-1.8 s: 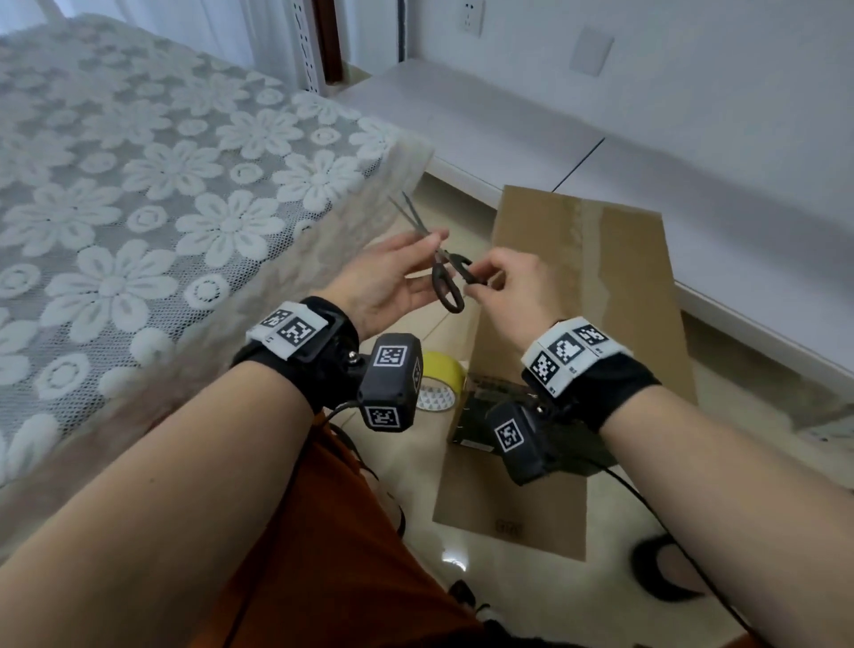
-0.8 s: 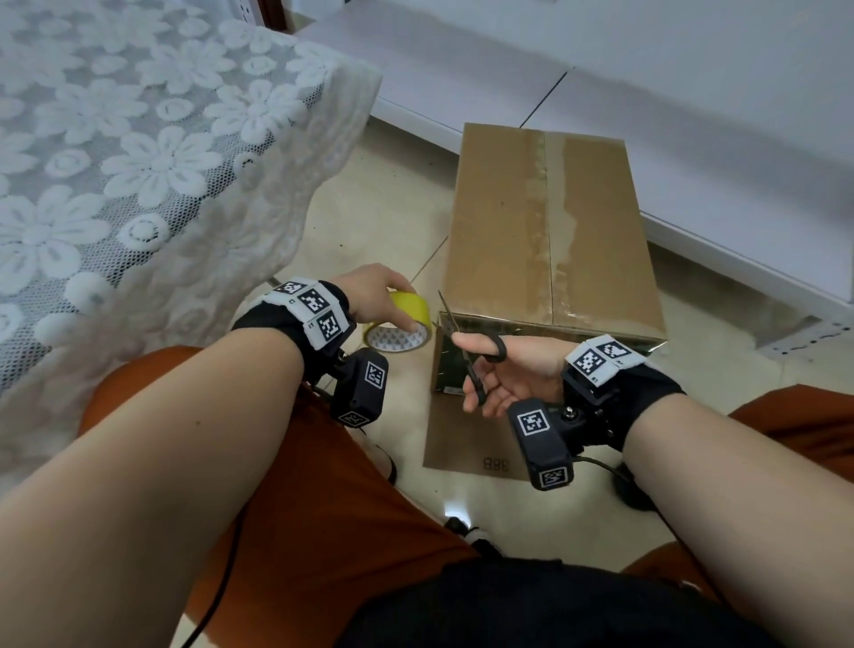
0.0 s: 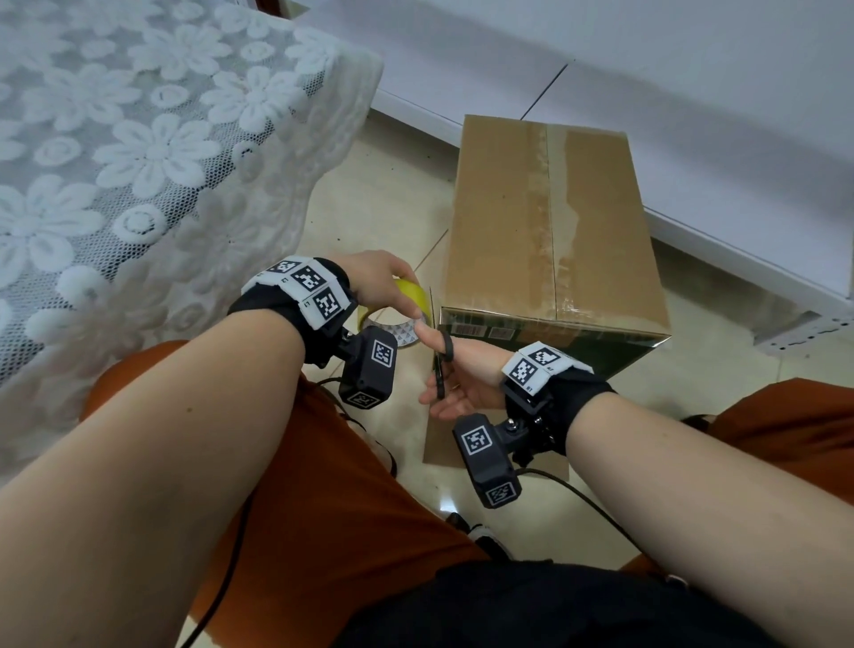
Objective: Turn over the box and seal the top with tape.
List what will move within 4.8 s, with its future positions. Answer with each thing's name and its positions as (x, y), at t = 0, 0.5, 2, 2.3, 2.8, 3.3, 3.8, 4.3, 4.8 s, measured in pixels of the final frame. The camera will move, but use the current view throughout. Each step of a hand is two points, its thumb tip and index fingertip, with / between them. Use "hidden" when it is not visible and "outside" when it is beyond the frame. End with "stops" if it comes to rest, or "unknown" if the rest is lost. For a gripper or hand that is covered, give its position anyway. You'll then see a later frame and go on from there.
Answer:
black-handled scissors: (439, 342) (437, 347) (431, 348) (435, 358) (424, 352) (427, 345) (421, 350) (420, 366) (406, 338)
left hand: (423, 315)/(414, 289) (416, 310)/(412, 284) (409, 305)/(404, 284) (405, 301)/(401, 281) (402, 303)/(396, 282) (404, 299)/(395, 279) (397, 307)/(394, 277) (386, 320)/(381, 295) (406, 315)/(390, 304)
right hand: (411, 327)/(425, 374) (407, 331)/(429, 381) (397, 334)/(419, 376) (403, 341)/(417, 393) (392, 334)/(414, 377) (398, 336)/(424, 380) (392, 341)/(418, 379) (386, 356)/(411, 398) (376, 328)/(401, 373)

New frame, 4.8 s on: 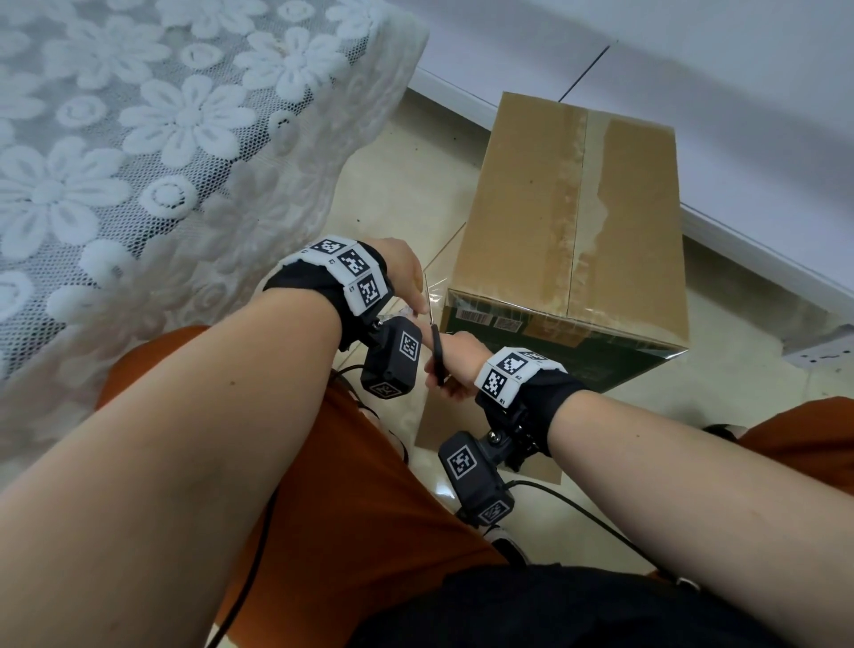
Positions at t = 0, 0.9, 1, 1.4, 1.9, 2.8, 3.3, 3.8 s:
black-handled scissors: (434, 331) (431, 323) (431, 321) (432, 319) (434, 320) (453, 286) (547, 248) (628, 225)
yellow tape roll: hidden hidden hidden hidden hidden (386, 260) (448, 203) (555, 223)
right hand: (403, 319)/(426, 367) (399, 312)/(426, 358) (398, 310)/(425, 357) (398, 308)/(423, 354) (403, 307)/(430, 356) (415, 288)/(431, 326) (513, 256)/(527, 288) (612, 255)/(634, 270)

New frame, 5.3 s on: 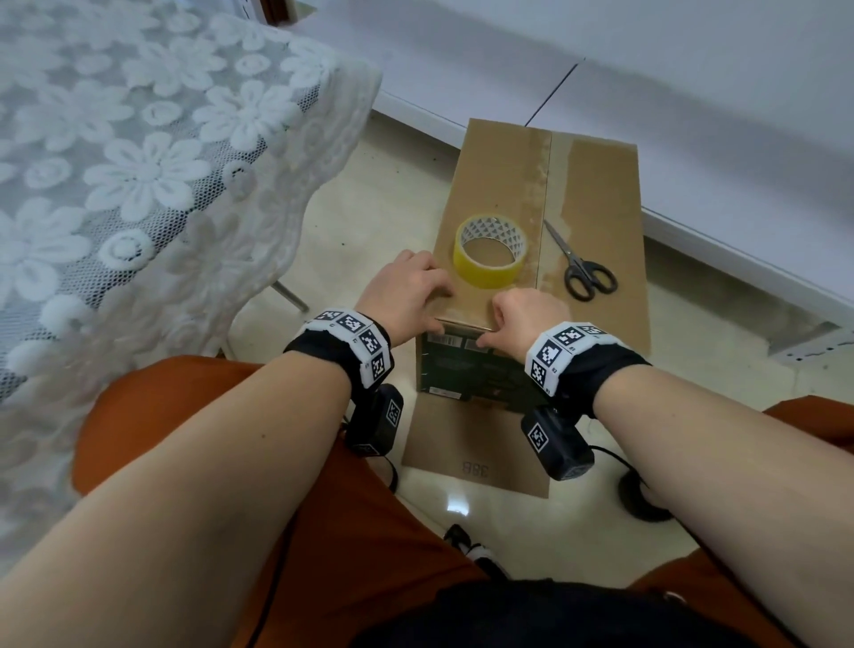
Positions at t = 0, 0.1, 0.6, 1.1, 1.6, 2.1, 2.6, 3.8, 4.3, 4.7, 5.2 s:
left hand: (445, 328)/(448, 287) (432, 331)/(436, 271) (419, 328)/(418, 302) (408, 322)/(406, 305) (415, 327)/(414, 312) (404, 312)/(418, 300) (424, 296)/(428, 308) (479, 336)/(485, 320) (534, 346)/(537, 332) (525, 343)/(535, 332) (521, 324)/(527, 323)
right hand: (472, 336)/(503, 326) (478, 341)/(504, 326) (475, 351)/(505, 330) (474, 349)/(502, 330) (474, 349)/(503, 331) (475, 350)/(503, 331) (456, 333)/(496, 330) (537, 353)/(565, 346) (582, 356)/(610, 347) (619, 373)/(649, 354) (634, 369)/(663, 379)

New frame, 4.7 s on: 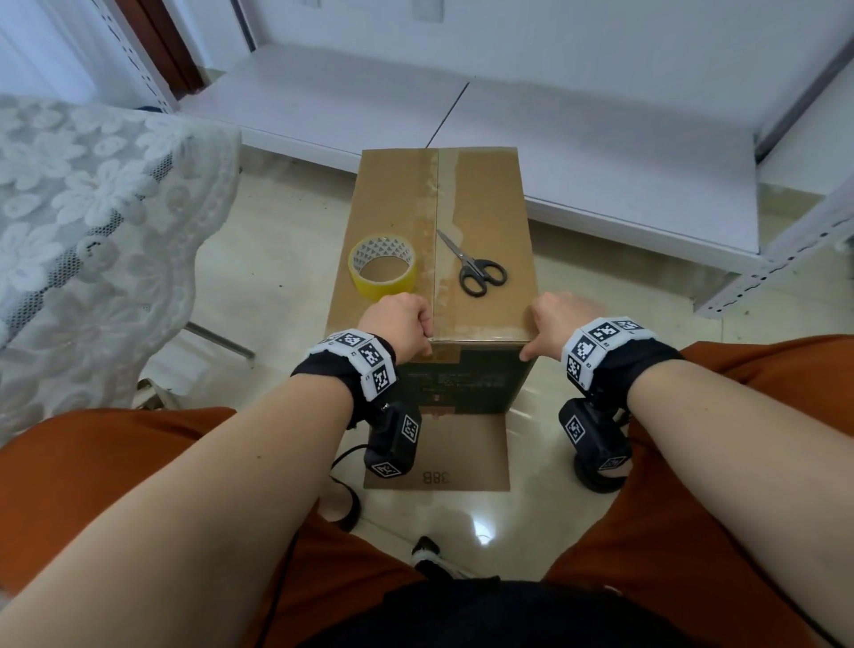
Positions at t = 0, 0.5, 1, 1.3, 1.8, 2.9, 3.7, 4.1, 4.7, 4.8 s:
black-handled scissors: (470, 265) (470, 265) (470, 265) (470, 265) (470, 265) (478, 258) (453, 283) (477, 203) (494, 152) (492, 162)
yellow tape roll: (383, 267) (383, 267) (383, 267) (383, 267) (383, 267) (383, 267) (343, 239) (367, 188) (412, 200) (416, 201)
brown cardboard box: (435, 274) (435, 274) (435, 274) (435, 274) (435, 274) (435, 263) (419, 246) (405, 240) (405, 222) (406, 226)
left hand: (427, 348)/(430, 335) (421, 331)/(426, 328) (451, 348)/(451, 329) (451, 350)/(452, 331) (454, 352)/(451, 329) (374, 260)/(329, 292) (321, 241)/(317, 230) (346, 204)/(344, 225) (389, 193)/(372, 210) (392, 193)/(375, 217)
right hand: (518, 357)/(540, 335) (533, 351)/(557, 355) (549, 346)/(554, 346) (550, 348)/(549, 347) (538, 352)/(550, 357) (476, 273)/(493, 250) (460, 304)/(469, 288) (478, 226)/(483, 211) (483, 170)/(503, 171) (485, 179)/(510, 176)

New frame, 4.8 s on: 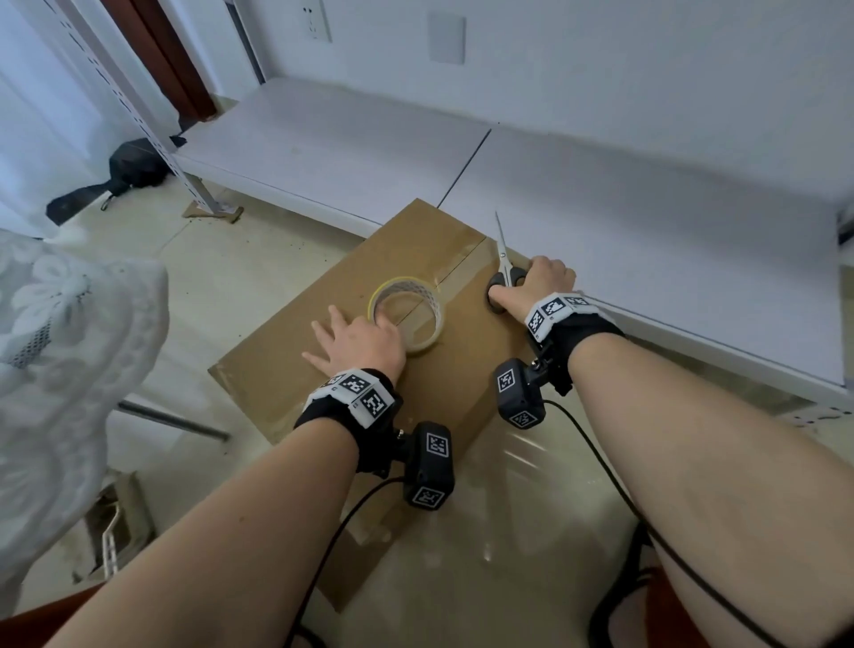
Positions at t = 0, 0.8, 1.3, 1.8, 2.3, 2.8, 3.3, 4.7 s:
black-handled scissors: (504, 266) (559, 410) (589, 428) (609, 456) (526, 464) (457, 360) (541, 355) (467, 450)
yellow tape roll: (406, 315) (416, 411) (293, 435) (372, 386) (387, 415) (276, 423) (376, 366) (392, 399)
brown cardboard box: (394, 338) (449, 448) (435, 450) (454, 424) (363, 435) (372, 430) (422, 400) (441, 427)
left hand: (376, 309)/(358, 324) (387, 403)/(400, 407) (265, 471)/(266, 459) (327, 387)/(340, 357) (341, 416)/(361, 394) (235, 447)/(240, 448) (331, 383)/(343, 367) (353, 403)/(378, 405)
right hand: (493, 291)/(526, 281) (546, 431)/(577, 413) (564, 451)/(607, 434) (582, 477)/(647, 477) (511, 476)/(551, 469) (448, 377)/(483, 349) (521, 379)/(559, 373) (449, 380)/(464, 392)

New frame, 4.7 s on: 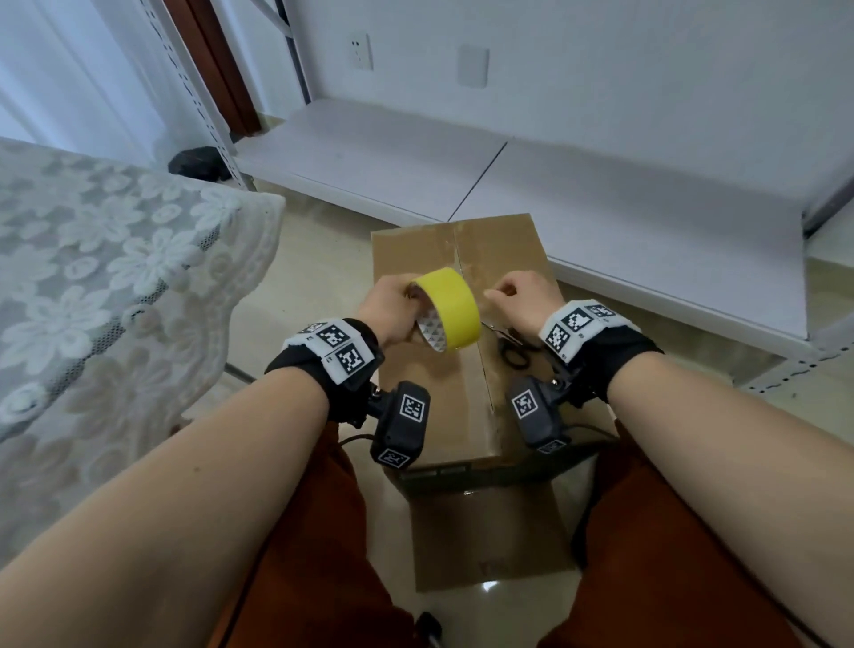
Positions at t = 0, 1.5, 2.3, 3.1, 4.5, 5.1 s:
yellow tape roll: (444, 309) (466, 292) (464, 282) (456, 282) (473, 293) (460, 286)
left hand: (417, 305)/(436, 307) (455, 261)/(469, 280) (474, 296)/(477, 276) (453, 248)/(460, 285) (483, 288)/(477, 263) (447, 250)/(461, 288)
right hand: (489, 293)/(498, 308) (461, 264)/(442, 274) (459, 263)/(442, 265) (456, 270)/(429, 278) (480, 249)/(454, 280) (441, 299)/(437, 289)

